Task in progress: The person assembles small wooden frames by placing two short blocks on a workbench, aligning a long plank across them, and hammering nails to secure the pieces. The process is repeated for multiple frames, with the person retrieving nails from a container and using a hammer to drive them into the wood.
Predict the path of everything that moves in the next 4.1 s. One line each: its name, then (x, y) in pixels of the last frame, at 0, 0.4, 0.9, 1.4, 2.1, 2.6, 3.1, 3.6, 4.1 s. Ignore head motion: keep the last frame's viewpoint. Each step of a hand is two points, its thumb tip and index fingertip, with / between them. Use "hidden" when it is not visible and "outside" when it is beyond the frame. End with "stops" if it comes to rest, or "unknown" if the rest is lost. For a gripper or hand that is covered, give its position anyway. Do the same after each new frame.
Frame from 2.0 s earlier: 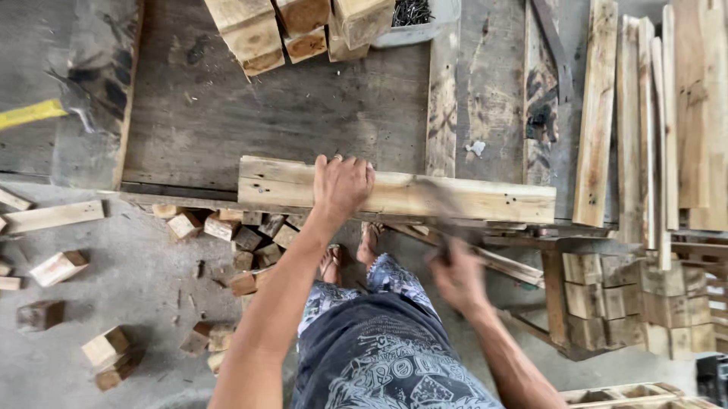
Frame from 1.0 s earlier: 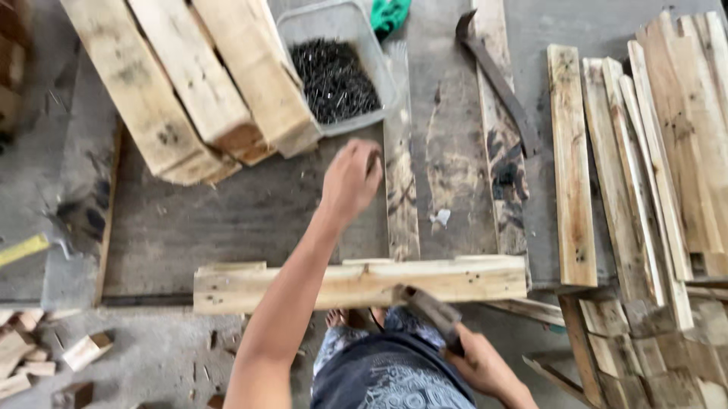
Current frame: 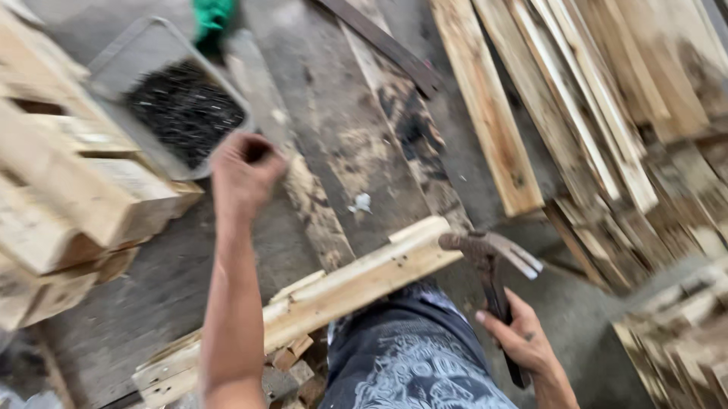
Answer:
rusty claw hammer with dark handle: (494, 284) (511, 309) (500, 306) (492, 272) (485, 272) (487, 278) (481, 276) (594, 259) (707, 365)
plank with three blocks attached: (307, 309) (307, 309) (307, 309) (307, 309) (290, 318) stops
left hand: (281, 157)/(273, 151) (416, 251)/(421, 244) (428, 229)/(426, 226) (421, 236)/(427, 228) (395, 287)/(383, 228) (396, 288)/(384, 236) (395, 285)/(386, 236) (394, 288)/(385, 238) (397, 296)/(388, 245)
right hand: (482, 319)/(485, 304) (487, 337)/(495, 333) (475, 333)/(484, 328) (479, 303)/(497, 284) (482, 301)/(497, 284) (478, 301)/(494, 287) (470, 300)/(488, 287) (533, 313)/(545, 304) (550, 315)/(554, 302)

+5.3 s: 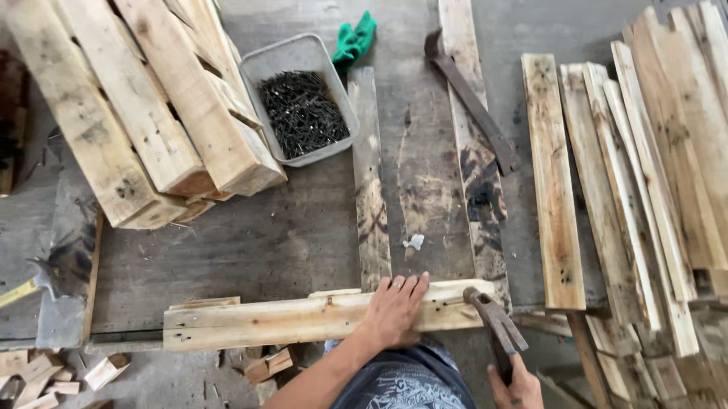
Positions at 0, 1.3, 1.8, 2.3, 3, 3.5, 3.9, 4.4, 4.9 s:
rusty claw hammer with dark handle: (498, 335) hidden (527, 375) (511, 248) hidden hidden hidden (514, 252) (514, 252)
plank with three blocks attached: (332, 316) (433, 122) (429, 64) (436, 79) hidden hidden hidden (430, 145) (430, 145)
pale greyish wooden block: hidden hidden hidden hidden outside outside outside (522, 345) (303, 295)
brownish wooden block with dark marks: hidden hidden hidden hidden outside outside outside (607, 370) (361, 291)
yellowish wooden block with a crack: hidden hidden hidden hidden outside outside outside (668, 389) (418, 284)
left hand: (414, 340)/(423, 276) (404, 121)/(380, 113) (446, 198)/(455, 144) (424, 170)/(423, 144) outside/(704, 311) outside outside/(713, 367) (522, 375)/(484, 331) (302, 304)/(278, 293)

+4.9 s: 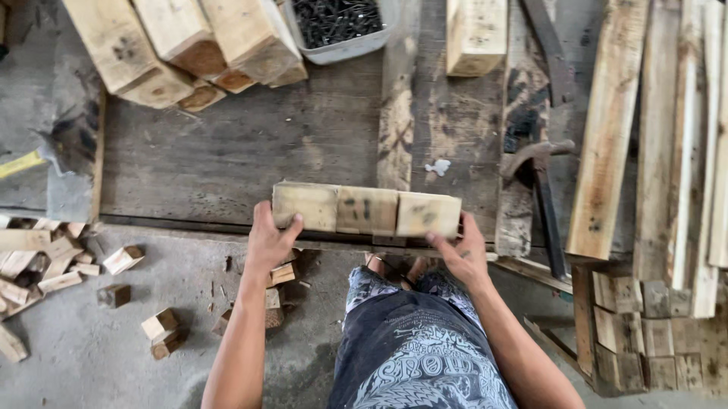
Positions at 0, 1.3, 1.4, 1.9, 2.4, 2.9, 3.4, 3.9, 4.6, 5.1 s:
pale greyish wooden block: (305, 207) (303, 206) (303, 206) (308, 206) (315, 205) (334, 229) (345, 226) stops
brownish wooden block with dark marks: (367, 211) (179, 208) stops
yellowish wooden block with a crack: (429, 215) (456, 217) (472, 222) (485, 223) (473, 228) (470, 223) (460, 242) (468, 227) (459, 243) (444, 234)
left hand: (303, 217)/(279, 203) (245, 198)/(203, 169) (297, 234)/(288, 170) (310, 203)/(323, 167) (305, 230)/(319, 172) (313, 257)/(332, 202) (375, 265)/(369, 218) (462, 253)/(457, 198) (418, 252)/(462, 211) (430, 246)/(425, 207)
right hand: (440, 235)/(459, 214) (457, 246)/(485, 203) (477, 253)/(500, 210) (494, 255)/(512, 204) (478, 262)/(500, 208) (481, 251)/(490, 195) (463, 272)/(483, 230) (442, 302)/(444, 287) (474, 281)/(500, 240) (455, 278)/(471, 254)

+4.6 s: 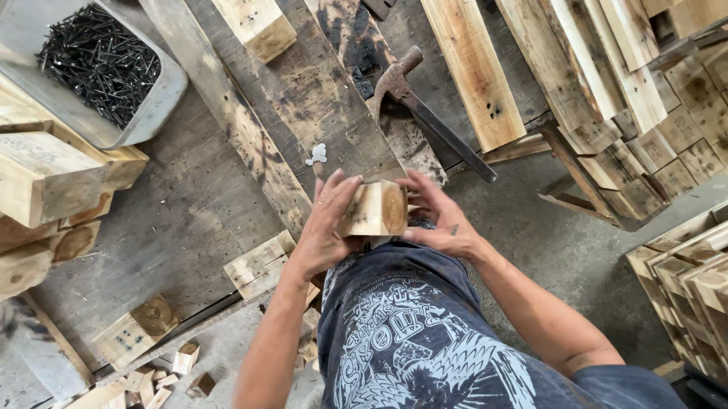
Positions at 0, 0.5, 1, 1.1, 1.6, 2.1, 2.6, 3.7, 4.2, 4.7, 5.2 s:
rusty claw hammer with dark handle: (425, 114) (425, 114) (425, 114) (425, 114) (425, 114) (410, 97) (409, 101) (424, 105) stops
yellowish wooden block with a crack: (373, 208) (362, 205) (382, 198) (383, 199) (394, 190) (390, 184) stops
plank with orange streak: (469, 62) (469, 62) (469, 62) (469, 62) (469, 62) (469, 62) (469, 62) outside outside (455, 31) (455, 31)
small bunch of dark nails: hidden hidden hidden hidden hidden hidden hidden (68, 70) (122, 106) (218, 218) (230, 237)
left hand: (354, 233)/(358, 176) (357, 223)/(334, 189) (364, 195)/(370, 174) (366, 198)/(372, 178) (367, 192)/(364, 168) (231, 254)/(216, 239) (139, 58)/(113, 40) (46, 37)/(50, 37) (85, 76)/(97, 73) (194, 199)/(203, 192) (209, 217)/(208, 200)
right hand: (405, 234)/(409, 179) (402, 233)/(403, 201) (408, 234)/(404, 220) (428, 223)/(425, 208) (428, 173)/(422, 167) (432, 128)/(432, 98) (435, 112)/(441, 88) (524, 61)/(462, 59) (455, 56)/(475, 24) (603, 2)/outside (624, 22)/(625, 16)

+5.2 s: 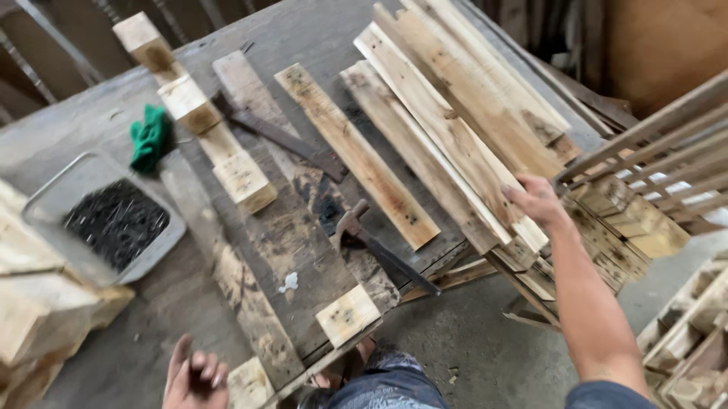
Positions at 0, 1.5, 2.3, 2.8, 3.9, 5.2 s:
rusty claw hammer with dark handle: (375, 248) (375, 248) (381, 231) (443, 272) (429, 336) (447, 325)
pale plank with dark knot: (444, 125) (235, 400) (237, 389) stops
small bunch of dark nails: (199, 381) hidden (301, 358) (313, 307) (333, 310) (354, 313)
left hand: (181, 360)/(184, 342) outside (297, 356)/(302, 337) (322, 305)/(316, 304) (338, 302)/(331, 299) (359, 309)/(357, 305)
right hand: (500, 188)/(502, 184) (385, 324)/(365, 267) (401, 256)/(405, 240) (444, 299)/(443, 296) (436, 369)/(435, 359) (454, 355)/(458, 351)

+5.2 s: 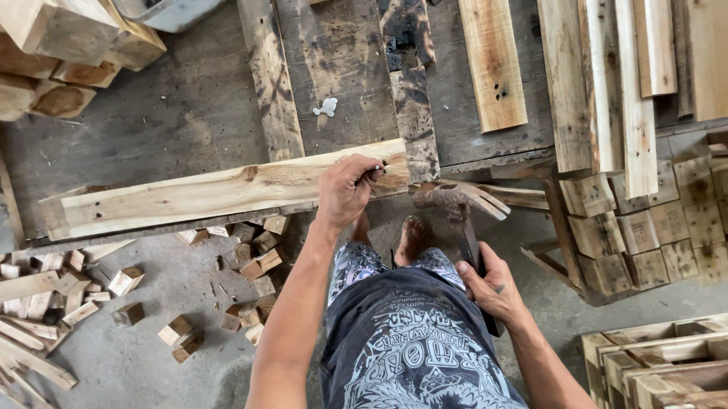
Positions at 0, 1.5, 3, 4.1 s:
rusty claw hammer with dark handle: (466, 233) (474, 205) (473, 230) (467, 217)
left hand: (380, 171)/(379, 166) (385, 183)/(383, 160) (350, 201)/(341, 154) (350, 209)/(348, 154)
right hand: (457, 263)/(462, 261) (471, 238)/(481, 203) (460, 256)/(469, 227) (455, 243)/(457, 224)

